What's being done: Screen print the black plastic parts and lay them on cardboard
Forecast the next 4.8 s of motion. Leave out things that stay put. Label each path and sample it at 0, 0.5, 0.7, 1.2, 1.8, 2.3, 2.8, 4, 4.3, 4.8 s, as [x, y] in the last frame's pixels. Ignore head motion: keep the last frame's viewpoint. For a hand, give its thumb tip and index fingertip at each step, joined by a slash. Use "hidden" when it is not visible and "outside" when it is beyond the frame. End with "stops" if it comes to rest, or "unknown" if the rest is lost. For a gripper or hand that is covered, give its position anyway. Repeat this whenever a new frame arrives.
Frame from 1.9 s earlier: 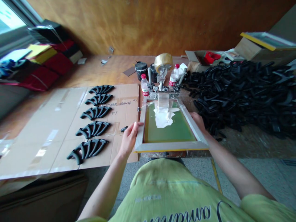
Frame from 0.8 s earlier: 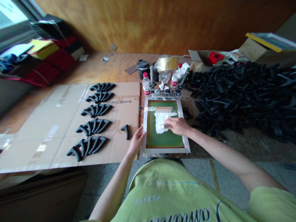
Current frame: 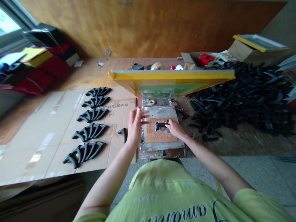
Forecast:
screen printing frame: [169, 85] [169, 85] [169, 85] [173, 86] [161, 126] [161, 125] [161, 125] [169, 86] [169, 86] [172, 86]
squeegee: hidden hidden hidden hidden [160, 112] [163, 131] [160, 118] hidden hidden hidden
black plastic handle: [161, 126] [115, 136] [119, 135] stops
black plastic handle: hidden [192, 121] [193, 124] [161, 127] hidden hidden hidden [115, 142] stops
black plastic handle: hidden hidden hidden hidden hidden hidden hidden hidden [204, 116] [159, 127]
left hand: [140, 109]/[144, 108] [122, 135]/[124, 141] [123, 135]/[122, 140] [122, 90]/[134, 89] [144, 135]/[139, 129] [144, 135]/[141, 131] [143, 135]/[140, 129] [122, 141]/[123, 145] [120, 140]/[120, 147] [118, 91]/[129, 88]
right hand: [166, 126]/[167, 127] [193, 125]/[189, 122] [193, 124]/[191, 123] [166, 129]/[161, 127] [164, 114]/[162, 107] [166, 131]/[164, 132] [160, 123]/[157, 118] [195, 119]/[192, 117] [202, 117]/[202, 116] [162, 126]/[160, 125]

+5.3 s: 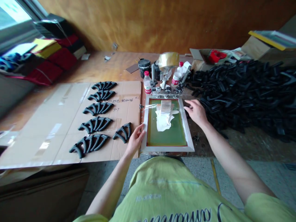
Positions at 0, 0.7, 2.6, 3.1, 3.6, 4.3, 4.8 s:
screen printing frame: [173, 107] [165, 122] [187, 81] [187, 81] [170, 121] [165, 123] [167, 122]
squeegee: [166, 107] [167, 125] hidden hidden [166, 99] [168, 125] [164, 113]
black plastic handle: hidden hidden [203, 113] [166, 125] hidden hidden hidden
right hand: [183, 109]/[182, 103] [169, 128]/[167, 129] [205, 114]/[204, 115] [170, 124]/[164, 123] [188, 110]/[183, 107] [169, 127]/[168, 129] [164, 118]/[161, 112]

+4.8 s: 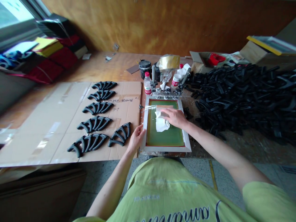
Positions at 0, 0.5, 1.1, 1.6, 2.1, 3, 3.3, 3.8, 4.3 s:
screen printing frame: [166, 123] [181, 85] stops
squeegee: [164, 113] hidden hidden hidden hidden [167, 80] stops
black plastic handle: [129, 128] [129, 128] [129, 128] [129, 128] [129, 128] [129, 122] [131, 94] [134, 86] [132, 84]
black plastic handle: [124, 131] [124, 131] [124, 131] [124, 131] [124, 131] [124, 125] [125, 94] [130, 85] [128, 84]
black plastic handle: [120, 136] [120, 136] [120, 136] [120, 136] [120, 136] [117, 126] [118, 94] [124, 84] [122, 83]
black plastic handle: [116, 142] [116, 142] [116, 142] [116, 142] [116, 142] [111, 131] [111, 94] [119, 85] [118, 83]
black plastic handle: hidden [167, 125] [135, 138] [112, 151] [111, 148] [105, 139] [108, 99] [117, 88] [115, 86]
black plastic handle: hidden hidden hidden [187, 110] [193, 105] [165, 124] stops
left hand: [146, 129]/[144, 126] [133, 87]/[142, 86] [135, 134]/[139, 138] [116, 144]/[122, 148] [129, 138]/[122, 137] [130, 130]/[123, 129] [129, 100]/[124, 98] [132, 89]/[129, 89] [131, 92]/[128, 87]
right hand: [164, 118]/[160, 113] [174, 119]/[177, 118] [178, 118]/[176, 120] [186, 113]/[185, 110] [190, 106]/[189, 102] [170, 126]/[165, 124] [166, 130]/[165, 123] unknown

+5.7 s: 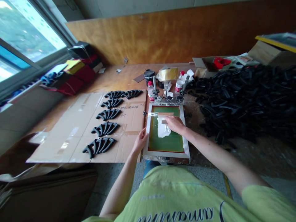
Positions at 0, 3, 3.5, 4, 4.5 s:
screen printing frame: [166, 129] [169, 130] [167, 129] [167, 129] [174, 106]
squeegee: [164, 118] [166, 109] [166, 134] [165, 131] [163, 108]
left hand: [148, 133]/[146, 129] [142, 128]/[145, 127] [148, 136]/[147, 132] [148, 135]/[147, 131] [131, 102]/[139, 103]
right hand: [166, 123]/[166, 122] [188, 114]/[186, 112] [170, 133]/[168, 135] [167, 133]/[164, 131] unknown

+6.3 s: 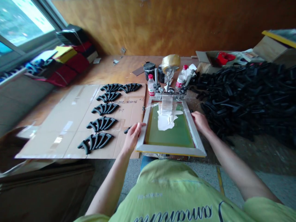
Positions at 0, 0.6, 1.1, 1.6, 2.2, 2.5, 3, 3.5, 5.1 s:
screen printing frame: [169, 126] [166, 125] [166, 125] [181, 103] [183, 84] [183, 84] [183, 84] [170, 125] [179, 103]
squeegee: [167, 105] [168, 131] [167, 125] [169, 88] stops
black plastic handle: hidden hidden hidden hidden [146, 133] [123, 136] [127, 136] stops
black plastic handle: hidden hidden hidden hidden hidden [202, 122] [171, 125] hidden [170, 127]
left hand: [141, 123]/[145, 123] [148, 132]/[147, 129] [148, 132]/[146, 128] [133, 97]/[143, 97] [149, 131]/[152, 136] [127, 134]/[130, 140] [132, 106]/[136, 108] [140, 123]/[145, 123] [132, 97]/[142, 97]

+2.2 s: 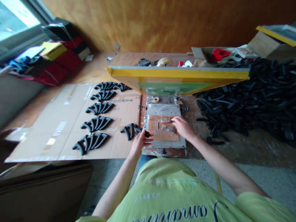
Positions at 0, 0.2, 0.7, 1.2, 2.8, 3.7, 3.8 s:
screen printing frame: [176, 81] [176, 81] [176, 81] [166, 122] [175, 101] [158, 81] [158, 81]
black plastic handle: [141, 131] [119, 136] [122, 136] stops
black plastic handle: hidden [199, 118] [167, 123] hidden [166, 125] [116, 146] [117, 143]
left hand: [145, 129]/[148, 135] [123, 133]/[126, 140] [126, 105]/[130, 107] [135, 122]/[140, 121] [124, 95]/[135, 95] [120, 142]/[123, 147] [123, 142]/[125, 150]
right hand: [176, 124]/[173, 122] [201, 120]/[196, 118] [175, 122]/[169, 118] [184, 114]/[181, 113] [181, 106]/[182, 109] [225, 134]/[222, 129] [225, 138]/[223, 133]

